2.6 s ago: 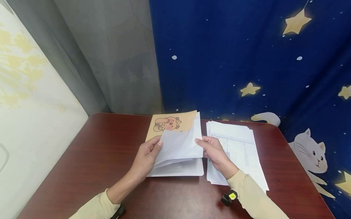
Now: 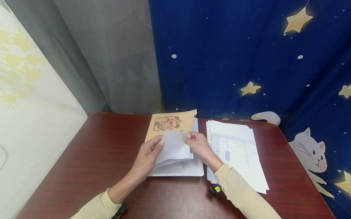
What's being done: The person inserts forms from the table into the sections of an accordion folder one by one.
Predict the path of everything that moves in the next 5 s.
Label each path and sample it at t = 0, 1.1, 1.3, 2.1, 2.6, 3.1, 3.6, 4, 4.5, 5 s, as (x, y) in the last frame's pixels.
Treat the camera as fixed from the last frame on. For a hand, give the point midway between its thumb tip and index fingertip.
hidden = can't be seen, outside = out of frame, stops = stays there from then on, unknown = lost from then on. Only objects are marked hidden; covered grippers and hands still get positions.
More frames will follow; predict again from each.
right hand: (184, 142) (192, 138) (195, 139) (220, 152) (232, 151) (244, 150) (250, 157) stops

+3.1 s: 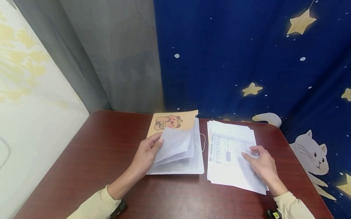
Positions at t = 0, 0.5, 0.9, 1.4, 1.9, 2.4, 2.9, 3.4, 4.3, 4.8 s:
white form with gray table: (235, 153) (235, 153) (235, 153) (236, 153) (235, 153) (234, 153) (233, 149) (236, 144) (232, 135) (224, 135)
right hand: (245, 151) (251, 158) (252, 160) (252, 159) (251, 160) (254, 159) (251, 151) (254, 148) (249, 142) (240, 143)

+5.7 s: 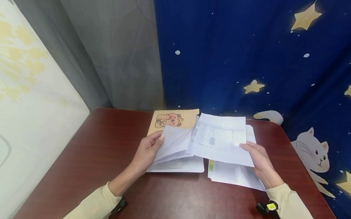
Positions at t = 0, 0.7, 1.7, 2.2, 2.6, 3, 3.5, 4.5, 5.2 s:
white form with gray table: (221, 137) (224, 141) (211, 139) (207, 137) (202, 136) (196, 137) (190, 137) (183, 139) (180, 141)
right hand: (238, 144) (241, 147) (226, 143) (222, 140) (217, 139) (211, 139) (205, 138) (196, 138) (192, 138)

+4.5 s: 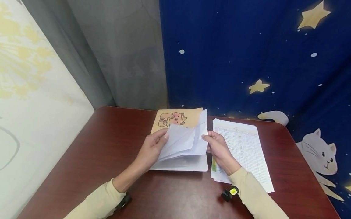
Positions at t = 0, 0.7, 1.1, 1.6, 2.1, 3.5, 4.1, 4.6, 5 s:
white form with gray table: (186, 139) (183, 141) (182, 141) (178, 142) (177, 142) hidden hidden hidden hidden
right hand: (199, 138) (195, 137) (195, 138) (192, 134) (192, 134) (212, 137) (234, 147) (250, 154) (258, 159)

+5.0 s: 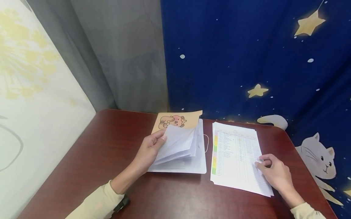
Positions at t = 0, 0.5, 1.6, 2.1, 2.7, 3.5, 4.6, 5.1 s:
white form with yellow and green stripe: (239, 155) (239, 155) (240, 155) (240, 156) (242, 156) (245, 152) (230, 147) (223, 146)
right hand: (257, 162) (259, 162) (259, 164) (260, 165) (261, 162) (262, 158) (249, 152) (241, 149)

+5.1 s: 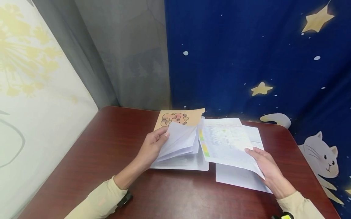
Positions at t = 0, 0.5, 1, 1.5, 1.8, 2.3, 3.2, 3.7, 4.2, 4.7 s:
white form with yellow and green stripe: (225, 144) (222, 143) (216, 139) (211, 139) (209, 139) (206, 139) (196, 138) (190, 139) (187, 140) (183, 141)
right hand: (244, 148) (238, 146) (231, 142) (228, 141) (226, 141) (222, 140) (209, 137) (202, 137) (198, 136) (194, 136)

